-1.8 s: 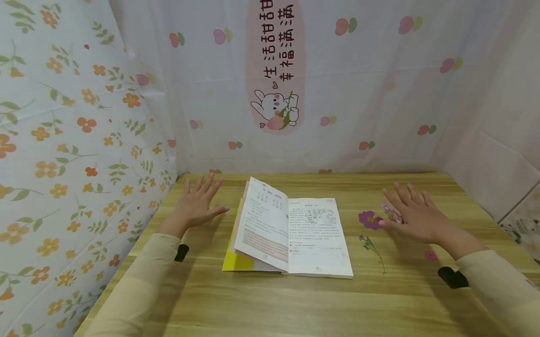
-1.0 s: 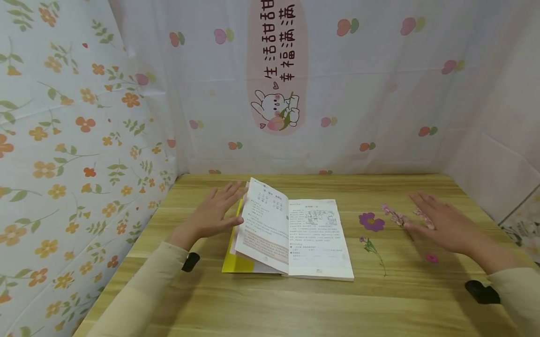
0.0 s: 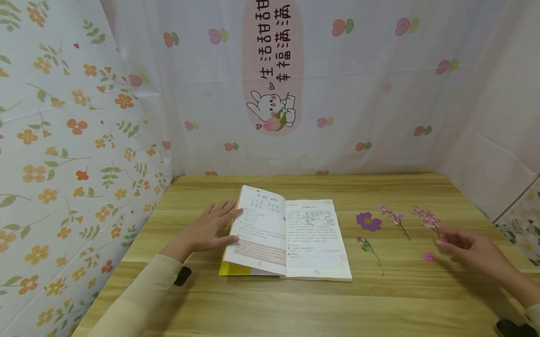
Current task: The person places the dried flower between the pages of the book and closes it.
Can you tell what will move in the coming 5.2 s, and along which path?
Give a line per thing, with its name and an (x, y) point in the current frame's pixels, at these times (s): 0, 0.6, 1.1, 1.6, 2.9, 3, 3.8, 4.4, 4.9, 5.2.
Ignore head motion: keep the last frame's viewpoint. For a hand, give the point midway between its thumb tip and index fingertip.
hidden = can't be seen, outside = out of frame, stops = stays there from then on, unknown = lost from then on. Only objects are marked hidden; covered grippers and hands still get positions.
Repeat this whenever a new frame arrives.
small pink dried blossom: (429, 257) (429, 257) (429, 257) (428, 256) (428, 252) (426, 251) (378, 226) (333, 221) (307, 224) (297, 230)
left hand: (243, 224) (242, 232) stops
right hand: (443, 238) (440, 253) (436, 256) (434, 254) (432, 251) (430, 250) (382, 228) (337, 221) (310, 224) (299, 230)

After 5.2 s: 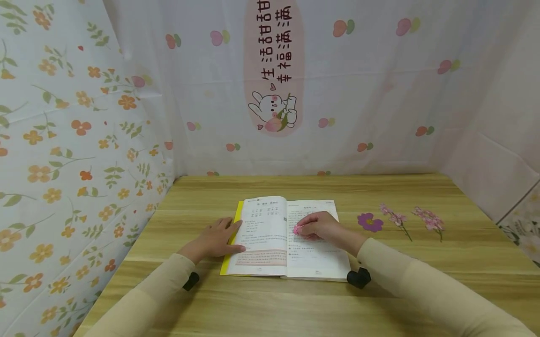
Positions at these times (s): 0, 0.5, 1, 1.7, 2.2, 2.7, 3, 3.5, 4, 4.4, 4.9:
right hand: (300, 230) (295, 237) (295, 236) (313, 218) (326, 207) (329, 206) (329, 207) (329, 202) (333, 194) (328, 194) (301, 215)

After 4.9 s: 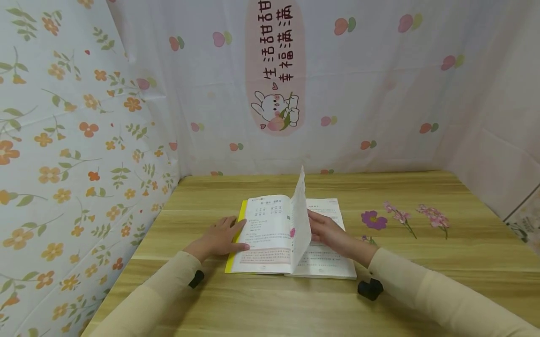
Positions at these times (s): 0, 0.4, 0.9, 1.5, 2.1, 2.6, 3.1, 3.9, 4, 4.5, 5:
right hand: (304, 214) (287, 233) (280, 247) (277, 254) (275, 255) (276, 255) (287, 241) (390, 198) (407, 194) (458, 206) unknown

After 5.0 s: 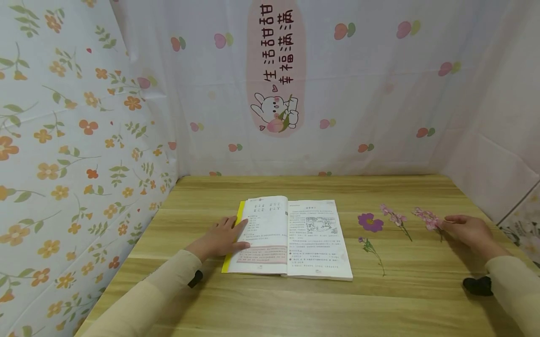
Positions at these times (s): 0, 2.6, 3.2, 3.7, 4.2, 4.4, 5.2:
bushy pink dried flower sprig: hidden hidden (395, 206) (358, 209) (322, 214) (313, 217) (299, 222)

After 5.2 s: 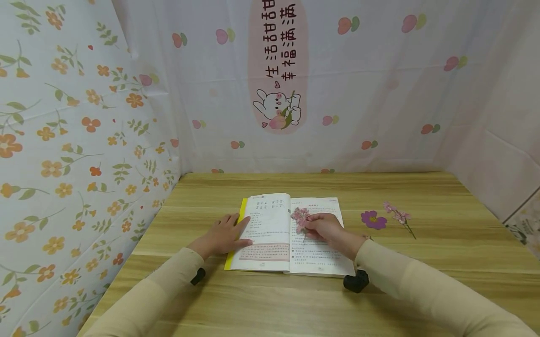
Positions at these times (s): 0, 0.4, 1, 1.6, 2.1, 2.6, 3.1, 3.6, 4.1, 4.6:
right hand: (308, 223) (305, 226) (315, 225) (329, 205) (330, 202) (330, 203) (332, 193) (346, 192) (327, 206) (298, 231)

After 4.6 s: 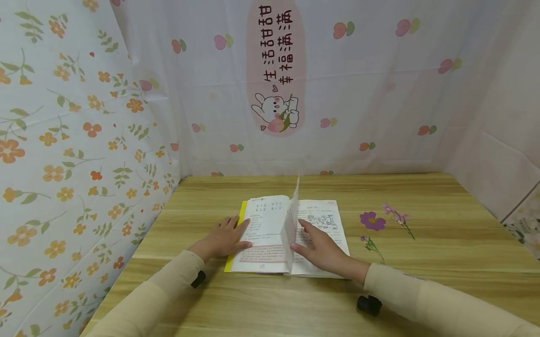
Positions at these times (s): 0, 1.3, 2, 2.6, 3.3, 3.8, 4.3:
left hand: (253, 233) (245, 229) (248, 223) (254, 229) stops
right hand: (297, 232) (280, 253) (278, 256) unknown

